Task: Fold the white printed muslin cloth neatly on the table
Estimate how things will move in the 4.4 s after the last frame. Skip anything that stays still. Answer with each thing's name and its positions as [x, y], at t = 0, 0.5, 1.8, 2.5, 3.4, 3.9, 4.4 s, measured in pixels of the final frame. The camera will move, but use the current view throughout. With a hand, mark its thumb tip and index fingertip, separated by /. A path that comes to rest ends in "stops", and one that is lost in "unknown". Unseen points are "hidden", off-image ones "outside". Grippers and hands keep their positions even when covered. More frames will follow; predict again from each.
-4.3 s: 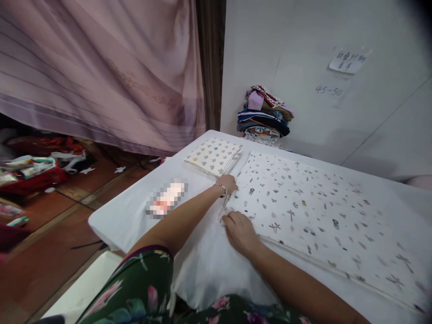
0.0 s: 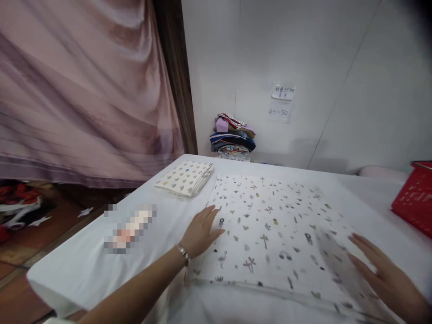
left hand: [218, 230]/[214, 212] [221, 217]/[217, 206] [230, 176]/[226, 174] [252, 286]/[252, 273] [264, 287]/[264, 285] [267, 295]/[264, 287] [267, 284]/[264, 281]

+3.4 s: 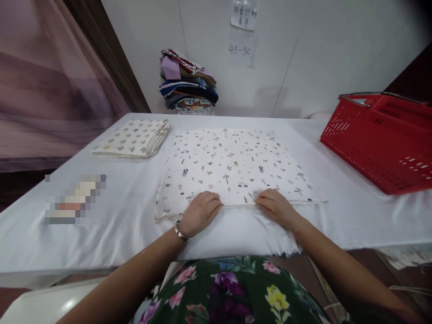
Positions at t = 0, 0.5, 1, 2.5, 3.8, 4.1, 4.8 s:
left hand: [221, 207]/[222, 206] [224, 211]/[223, 208] [223, 204]/[223, 204] [226, 203]/[226, 204] [227, 203]/[226, 202] [226, 201]/[228, 199] [225, 200]/[228, 203]
right hand: [259, 204]/[255, 204] [257, 208]/[254, 205] [259, 198]/[255, 199] [284, 203]/[279, 195] [282, 205]/[277, 200] [284, 199]/[279, 197] [287, 194]/[280, 192]

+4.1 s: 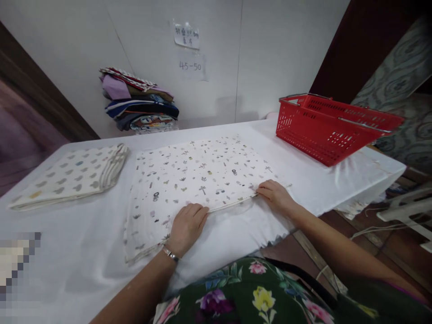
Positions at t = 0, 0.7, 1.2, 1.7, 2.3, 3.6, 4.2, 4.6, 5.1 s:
left hand: [207, 214]/[208, 211] [205, 214]/[210, 215] [204, 214]/[209, 215] [203, 211]/[208, 212] [204, 207]/[206, 207] [200, 213]/[203, 212] [201, 214]/[205, 212] [198, 218]/[205, 214] [195, 221]/[205, 216]
right hand: [259, 195]/[255, 194] [261, 190]/[255, 189] [261, 193]/[254, 185] [281, 190]/[275, 176] [285, 193]/[278, 181] [269, 189]/[262, 189] [272, 194]/[264, 190] [275, 191]/[268, 188] [281, 195]/[272, 192]

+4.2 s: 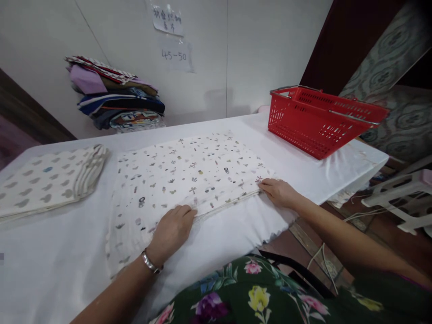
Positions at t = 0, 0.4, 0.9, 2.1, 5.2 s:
left hand: [193, 218]/[196, 215] [189, 222]/[196, 217] [186, 226]/[196, 220] [195, 230]/[196, 227] [193, 228]/[194, 224]
right hand: [266, 191]/[257, 188] [268, 188]/[261, 185] [275, 191]/[266, 189] [187, 183]/[179, 178] [228, 142]/[231, 139]

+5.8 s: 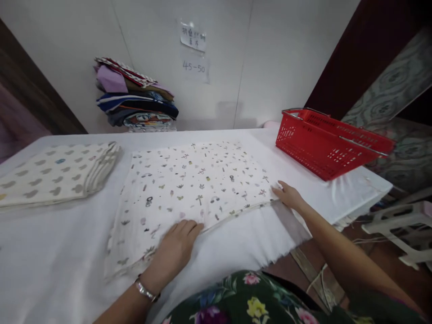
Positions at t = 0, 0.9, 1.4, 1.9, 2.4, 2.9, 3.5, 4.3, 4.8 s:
white muslin cloth with small tropical prints: [195, 187] [212, 193] [207, 197] [210, 196] [208, 196] [205, 197] [202, 191] [201, 189] [199, 192]
left hand: [188, 237]/[202, 228] [187, 262]/[197, 245] [104, 299]/[108, 288] [133, 278]/[125, 281] [100, 296]/[94, 282] [99, 295]/[93, 283] [125, 210]/[122, 211] [129, 195]/[126, 195] [148, 181]/[136, 176]
right hand: [273, 189]/[277, 182] [250, 218]/[244, 201] [217, 244]/[206, 236] [173, 274]/[167, 263] [166, 280]/[166, 280] outside/[118, 289] outside/[115, 292] [150, 320]/[107, 306] [139, 301]/[107, 298]

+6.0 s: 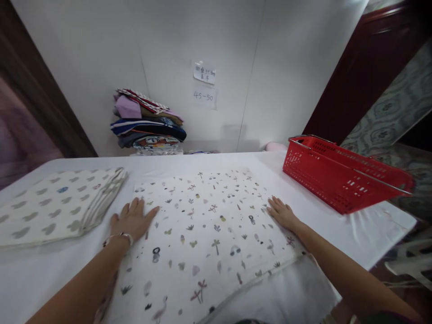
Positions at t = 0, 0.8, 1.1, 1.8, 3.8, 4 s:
white muslin cloth with small tropical prints: [209, 221] [208, 229] [211, 230] [214, 228] [206, 222] [216, 234]
left hand: [156, 208]/[143, 200] [159, 204]/[145, 199] [164, 188]/[151, 184] [156, 185]/[148, 182] unknown
right hand: [267, 207]/[268, 199] [233, 174]/[235, 170] [227, 174]/[229, 170] [243, 178]/[244, 174] [312, 240]/[304, 228] [316, 241]/[307, 231]

